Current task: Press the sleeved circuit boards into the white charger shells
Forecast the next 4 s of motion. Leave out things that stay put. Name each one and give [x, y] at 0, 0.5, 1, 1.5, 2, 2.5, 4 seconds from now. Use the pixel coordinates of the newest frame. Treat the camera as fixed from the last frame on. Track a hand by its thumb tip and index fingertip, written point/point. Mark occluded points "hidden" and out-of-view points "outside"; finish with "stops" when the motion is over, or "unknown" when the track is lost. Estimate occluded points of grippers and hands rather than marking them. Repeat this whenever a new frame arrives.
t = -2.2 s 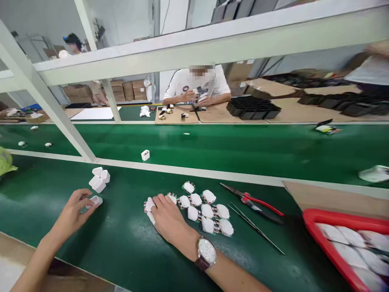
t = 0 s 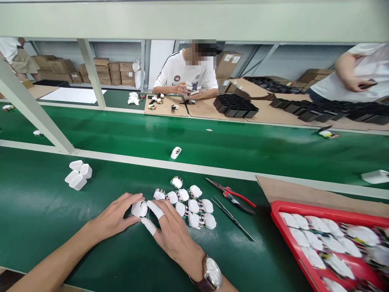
white charger shell: [137, 209] [123, 222] [118, 212] [124, 209] [134, 209] [157, 212] [123, 213]
metal tweezers: [233, 218] [233, 218] [233, 218] [233, 218] [233, 218] [219, 204] [160, 207]
left hand: [138, 215]/[144, 196] [133, 217]/[140, 193] [133, 217]/[140, 193] [133, 217]/[140, 197] [136, 217]/[142, 214] [138, 215]/[142, 217] [139, 223]/[138, 208]
right hand: [152, 217]/[145, 212] [140, 217]/[133, 206] [144, 215]/[134, 207] [144, 215]/[139, 204] [160, 208]/[154, 197] [227, 213]/[219, 207] [176, 215]/[165, 212]

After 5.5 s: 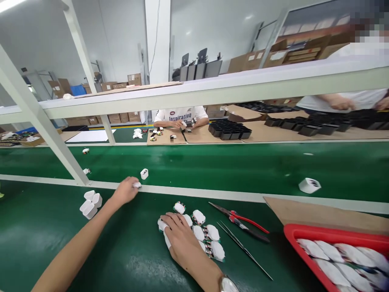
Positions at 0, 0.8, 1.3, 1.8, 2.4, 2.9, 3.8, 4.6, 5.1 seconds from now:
white charger shell: [89, 211] [89, 211] [89, 211] [89, 211] [115, 207] [135, 233] [135, 243] stops
white charger shell: [97, 200] [97, 200] [97, 200] [97, 200] [123, 201] stops
white charger shell: [89, 195] [89, 195] [89, 195] [89, 195] [118, 196] [112, 206] stops
white-sleeved circuit board: [137, 185] [147, 237] [148, 233] [148, 235] [150, 238] [150, 236] [135, 229] [129, 234] [130, 241]
white-sleeved circuit board: [86, 171] [97, 174] [115, 192] [142, 220] stops
left hand: [136, 189]/[140, 185] [105, 173]/[103, 168] [117, 171]/[115, 167] [140, 222]/[141, 204] [120, 205]/[121, 205] [138, 242]/[137, 238] [142, 252]/[141, 238] [143, 248]/[139, 235] [144, 257]/[142, 243]
right hand: [171, 240]/[162, 233] [153, 249]/[155, 242] [153, 244]/[152, 238] [155, 246]/[152, 237] [157, 248]/[155, 242] [155, 250]/[155, 243] [150, 246]/[144, 231] [147, 251]/[140, 244] [139, 262]/[137, 249]

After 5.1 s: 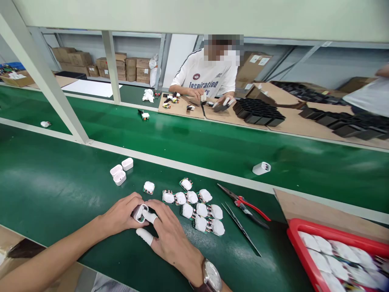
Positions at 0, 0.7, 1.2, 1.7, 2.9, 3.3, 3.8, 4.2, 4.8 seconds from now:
white charger shell: [140, 213] [140, 214] [143, 216] [164, 222] [267, 171] stops
white charger shell: [127, 164] [127, 164] [127, 164] [127, 164] [142, 195] [142, 200] [146, 212] [143, 204] [143, 206]
white-sleeved circuit board: [149, 187] [149, 187] [149, 187] [149, 187] [151, 216] [160, 207] [162, 201] [152, 207] [149, 206]
left hand: [147, 220]/[145, 208] [145, 220]/[145, 217] [146, 224]/[148, 209] [147, 220]/[147, 225] [146, 205]/[150, 190] [147, 210]/[148, 187] [145, 217]/[157, 211] [149, 208]/[150, 194] [149, 207]/[149, 195]
right hand: [143, 226]/[143, 216] [149, 221]/[141, 213] [149, 220]/[148, 203] [166, 204]/[158, 192] [160, 222]/[151, 218] [168, 212]/[160, 203] [170, 208]/[167, 194] [160, 213]/[156, 202] [158, 215]/[152, 205]

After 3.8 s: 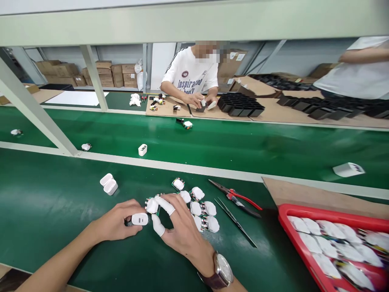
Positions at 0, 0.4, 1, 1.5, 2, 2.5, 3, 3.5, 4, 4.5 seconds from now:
white charger shell: [139, 219] [135, 212] [135, 213] [135, 213] [136, 214] [138, 218] [135, 217] [135, 216] [136, 216] [139, 212]
white-sleeved circuit board: [151, 206] [143, 214] [140, 213] [140, 214] [140, 214] [137, 220] [135, 218] [137, 216] [138, 215] [140, 213]
white-sleeved circuit board: [86, 147] [86, 147] [86, 147] [86, 147] [86, 147] [86, 147] [86, 147] [152, 171] [144, 183] [144, 183]
left hand: [138, 225]/[149, 217] [142, 215]/[141, 200] [142, 214]/[141, 202] [142, 214]/[141, 201] [142, 214]/[142, 201] [143, 221]/[145, 211] [130, 188]/[139, 174] [147, 172]/[155, 173] [136, 234]/[136, 214] [136, 218]/[142, 214]
right hand: [160, 212]/[155, 198] [152, 219]/[145, 208] [150, 222]/[142, 212] [149, 221]/[144, 214] [149, 221]/[144, 220] [143, 225]/[139, 221] [138, 223]/[133, 212] [139, 225]/[133, 220] [137, 223]/[135, 217] [234, 223]/[231, 210]

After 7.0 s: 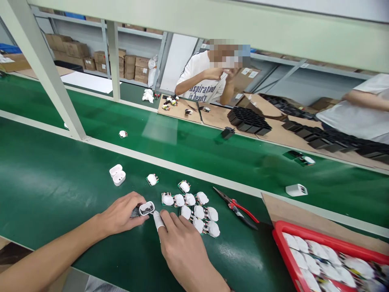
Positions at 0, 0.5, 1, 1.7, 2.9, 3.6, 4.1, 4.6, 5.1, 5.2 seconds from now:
white charger shell: [146, 208] [146, 210] [149, 209] [166, 216] [203, 158] stops
white charger shell: [119, 178] [119, 178] [119, 178] [119, 178] [119, 178] [119, 178] [119, 178] [120, 178] [142, 211] [141, 211]
white-sleeved circuit board: [152, 179] [152, 179] [152, 179] [152, 179] [152, 179] [158, 181] [163, 183] [151, 191] stops
white-sleeved circuit board: [123, 134] [123, 134] [123, 134] [123, 134] [170, 146] [162, 220] [173, 211] [168, 219] stops
white-sleeved circuit board: [53, 118] [53, 118] [53, 118] [53, 118] [142, 167] [155, 197] [166, 199] [163, 197] stops
metal tweezers: [154, 213] [155, 214] [158, 212] [218, 205] hidden [227, 219] stops
left hand: [145, 214]/[144, 207] [145, 215]/[144, 208] [146, 215]/[145, 208] [146, 214]/[145, 221] [139, 172]/[145, 162] [154, 227]/[162, 178] [165, 207]/[170, 179] [120, 181]/[119, 175] [147, 225]/[150, 209] [143, 229]/[150, 201]
right hand: [166, 227]/[160, 234] [172, 231]/[163, 238] [177, 232]/[166, 234] [230, 221]/[220, 210] [165, 148]/[166, 143] [181, 228]/[199, 196] [177, 222]/[183, 210] [175, 232]/[174, 214] [176, 236]/[168, 225] [176, 233]/[167, 221]

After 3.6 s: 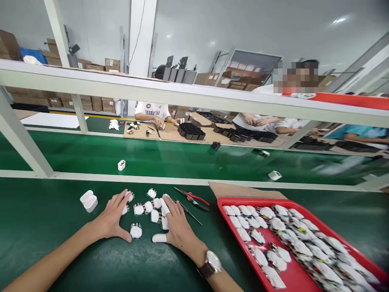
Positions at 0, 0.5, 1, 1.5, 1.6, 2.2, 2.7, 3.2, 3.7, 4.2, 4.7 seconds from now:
white charger shell: [91, 204] [91, 204] [93, 203] [117, 229] [117, 229] [121, 229] [120, 231] [122, 230] [125, 226] [110, 169] [102, 162]
white-sleeved circuit board: [129, 196] [133, 196] [124, 207] [124, 207] [124, 207] [124, 207] [124, 207] [124, 207] [124, 207] [124, 207] hidden
white-sleeved circuit board: [136, 231] [143, 218] [140, 226] [139, 229] [139, 229] [125, 226] [122, 228] [122, 231] [127, 227] hidden hidden
white-sleeved circuit board: [125, 209] [136, 209] [135, 210] [135, 210] [135, 210] [135, 210] [135, 210] [135, 210] [135, 210] [135, 208] hidden
left hand: [130, 241]/[131, 193] [138, 218]/[137, 191] [91, 204]/[90, 199] [122, 239]/[122, 223] [119, 245]/[123, 215] [117, 235]/[124, 213] [118, 237]/[125, 215] [116, 237]/[122, 232] [119, 234]/[127, 232] [109, 173]/[107, 176] [96, 198]/[100, 182]
right hand: [155, 233]/[161, 198] [148, 227]/[151, 214] [147, 236]/[143, 219] [150, 241]/[142, 233] [149, 238]/[140, 228] [138, 232]/[128, 223] [133, 235]/[127, 232] [126, 235]/[120, 229] [132, 235]/[129, 218] [141, 216]/[136, 212] [126, 216]/[122, 210]

